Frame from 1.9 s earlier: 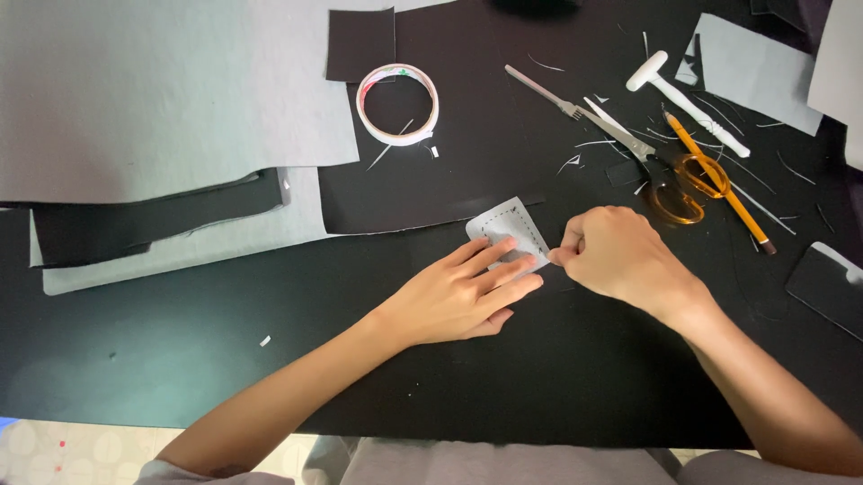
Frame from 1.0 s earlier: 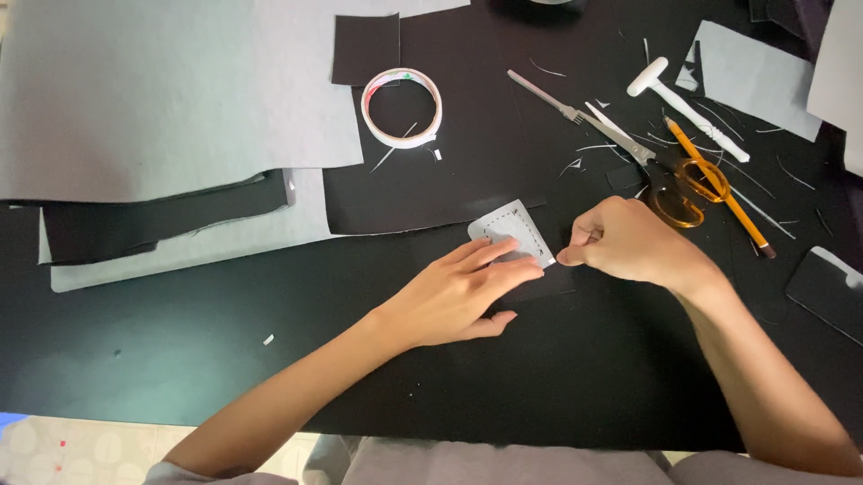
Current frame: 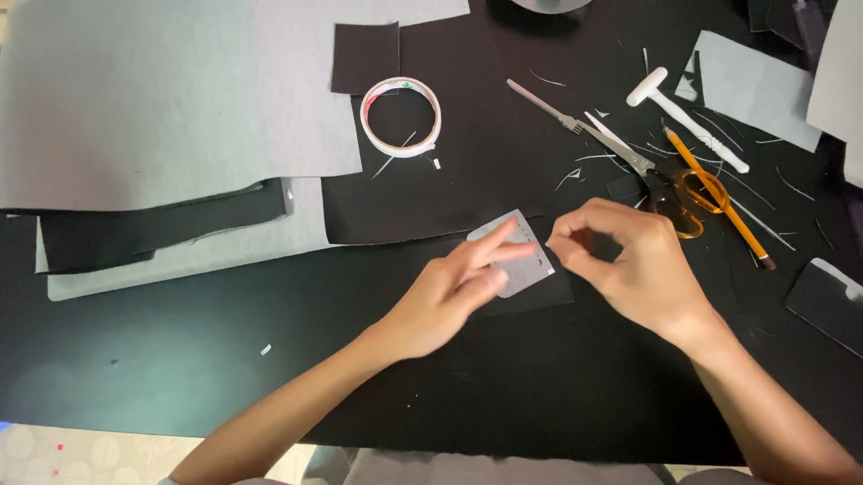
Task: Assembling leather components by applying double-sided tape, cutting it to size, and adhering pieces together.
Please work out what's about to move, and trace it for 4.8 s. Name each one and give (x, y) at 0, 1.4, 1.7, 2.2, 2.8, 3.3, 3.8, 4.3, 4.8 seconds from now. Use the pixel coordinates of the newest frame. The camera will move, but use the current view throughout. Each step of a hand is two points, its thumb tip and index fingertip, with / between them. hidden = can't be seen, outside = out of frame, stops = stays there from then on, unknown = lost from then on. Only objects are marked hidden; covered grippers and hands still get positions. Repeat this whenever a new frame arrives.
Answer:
small notched leather card pocket with grey back: (512, 252) (522, 275) (521, 275) (525, 276) (529, 277) (512, 267) (498, 284) stops
left hand: (498, 272)/(515, 214) (551, 370)/(531, 289) (549, 367)/(532, 285) (549, 354)/(529, 287) (520, 296)/(503, 260) (508, 261)/(483, 206) (502, 261)/(508, 250) stops
right hand: (558, 241)/(559, 254) (536, 235)/(531, 246) (532, 235)/(534, 253) (549, 219)/(561, 241) (538, 237)/(538, 236) (531, 236)/(520, 241) (513, 247)/(517, 245) (519, 246)/(515, 250) (524, 238)/(512, 240)

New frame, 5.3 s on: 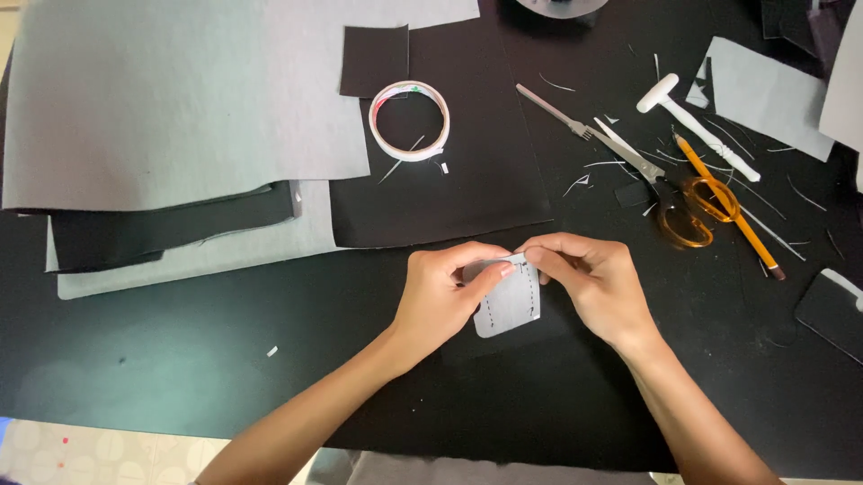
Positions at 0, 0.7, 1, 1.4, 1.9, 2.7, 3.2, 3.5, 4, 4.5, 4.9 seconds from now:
small notched leather card pocket with grey back: (504, 294) (502, 296) (507, 273) (502, 262) (510, 279) (506, 287) stops
left hand: (504, 265)/(512, 253) (502, 265)/(509, 251) (485, 245)/(494, 230) (473, 247)/(481, 234) (493, 251)/(506, 241) (496, 257)/(500, 253) stops
right hand: (531, 250)/(518, 252) (538, 250)/(516, 250) (525, 267)/(516, 253) (524, 262)/(519, 254) (535, 253)/(528, 241) (514, 267)/(502, 257) stops

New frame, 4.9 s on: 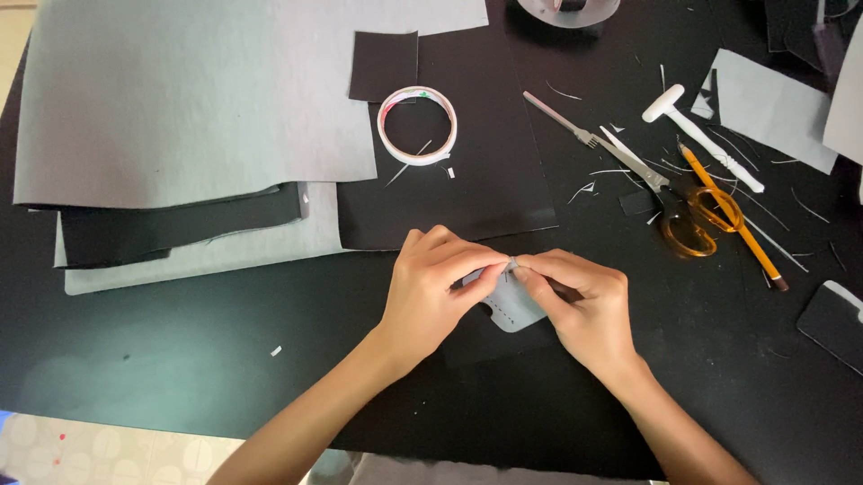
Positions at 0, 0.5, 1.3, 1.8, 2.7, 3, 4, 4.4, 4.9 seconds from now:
small notched leather card pocket with grey back: (511, 292) (512, 291) (514, 291) (514, 293) (522, 282) (528, 277) (518, 283) (497, 259) (531, 267)
left hand: (499, 262)/(506, 261) (504, 263)/(506, 264) (502, 264)/(509, 265) (499, 262)/(504, 264) (460, 241)/(476, 242) (460, 233)/(462, 248) (500, 270)/(506, 262) (473, 245)/(478, 230) (480, 235)/(466, 205)
right hand: (522, 268)/(509, 263) (522, 269)/(508, 264) (524, 272)/(512, 263) (523, 268)/(512, 262) (544, 249)/(529, 244) (552, 243)/(539, 241) (544, 244)/(534, 239) (544, 249)/(523, 244) (542, 250)/(550, 230)

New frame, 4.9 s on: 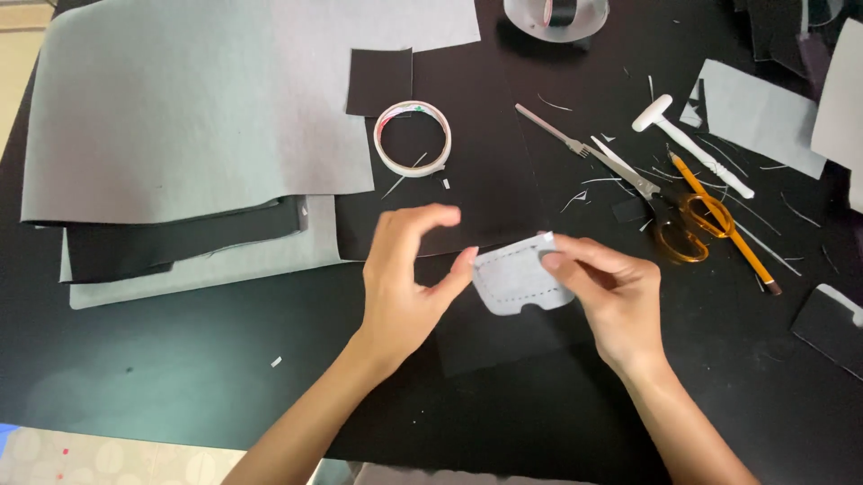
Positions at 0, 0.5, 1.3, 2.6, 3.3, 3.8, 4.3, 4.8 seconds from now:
small notched leather card pocket with grey back: (523, 273) (514, 291) (512, 291) (508, 293) (512, 263) (528, 251) (502, 222) (536, 271)
left hand: (471, 244)/(457, 215) (497, 264)/(508, 261) (497, 269)/(506, 262) (492, 266)/(501, 266) (397, 254)/(421, 256) (393, 257)/(411, 253) (483, 250)/(485, 236) (505, 283)/(538, 273)
right hand: (534, 257)/(542, 237) (514, 271)/(508, 264) (516, 272)/(505, 267) (515, 272)/(500, 270) (554, 250)/(540, 235) (572, 242)/(552, 223) (576, 244)/(566, 213) (552, 272)/(555, 279)

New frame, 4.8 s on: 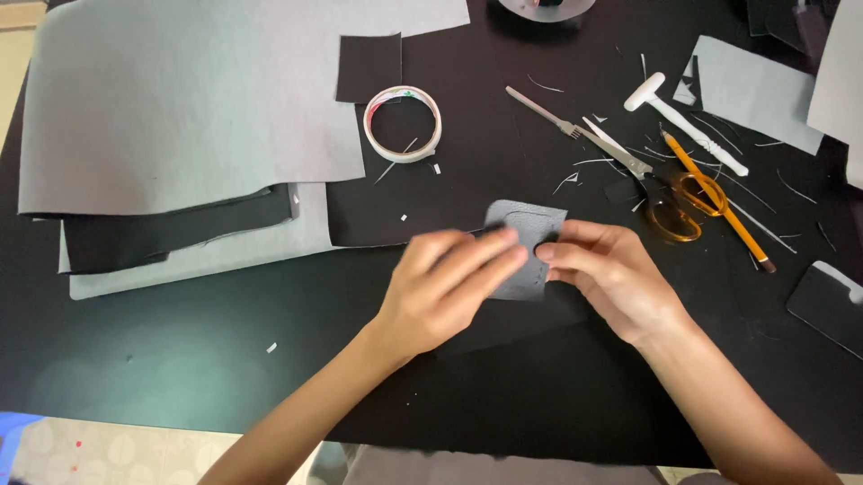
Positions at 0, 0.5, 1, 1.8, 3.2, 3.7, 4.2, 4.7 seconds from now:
small notched leather card pocket with grey back: (523, 251) (605, 224) (517, 201) hidden (517, 197) stops
long black rectangular leather panel: (499, 317) (511, 293) (471, 300) (511, 206) (510, 258) (512, 260) (512, 268) (516, 254)
left hand: (490, 261)/(522, 251) (496, 335)/(462, 265) (432, 310)/(431, 285) (407, 224)/(396, 194) (497, 259)/(495, 241) (500, 256)/(499, 243) (471, 238)/(473, 239) (489, 270)/(486, 265)
right hand: (542, 253)/(546, 260) (622, 221)/(626, 212) (537, 224)/(526, 210) (546, 220)/(540, 205) (547, 229)/(542, 227) (545, 222)/(539, 219) (540, 228)/(537, 225) (548, 219)/(546, 211)

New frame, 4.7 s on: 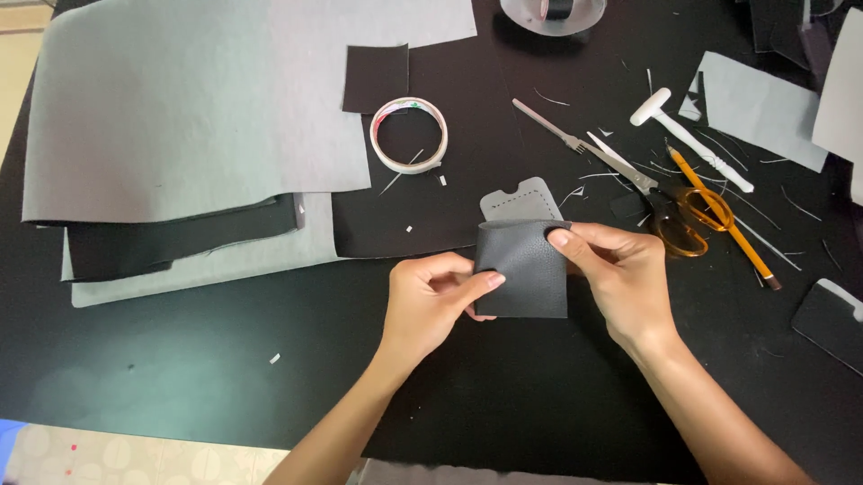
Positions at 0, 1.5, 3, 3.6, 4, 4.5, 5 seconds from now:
long black rectangular leather panel: (522, 269) (530, 287) (475, 301) stops
left hand: (494, 285)/(490, 280) (514, 289)/(514, 235) (428, 300)/(406, 264) (472, 347)/(480, 281) (421, 302)/(426, 257) (333, 275)/(334, 253) (409, 262)/(416, 234)
right hand: (553, 235)/(551, 226) (526, 256)/(539, 244) (558, 273)/(578, 250) (544, 199)/(559, 165) (519, 237)/(523, 142) (546, 244)/(499, 180) (543, 262)/(498, 154)

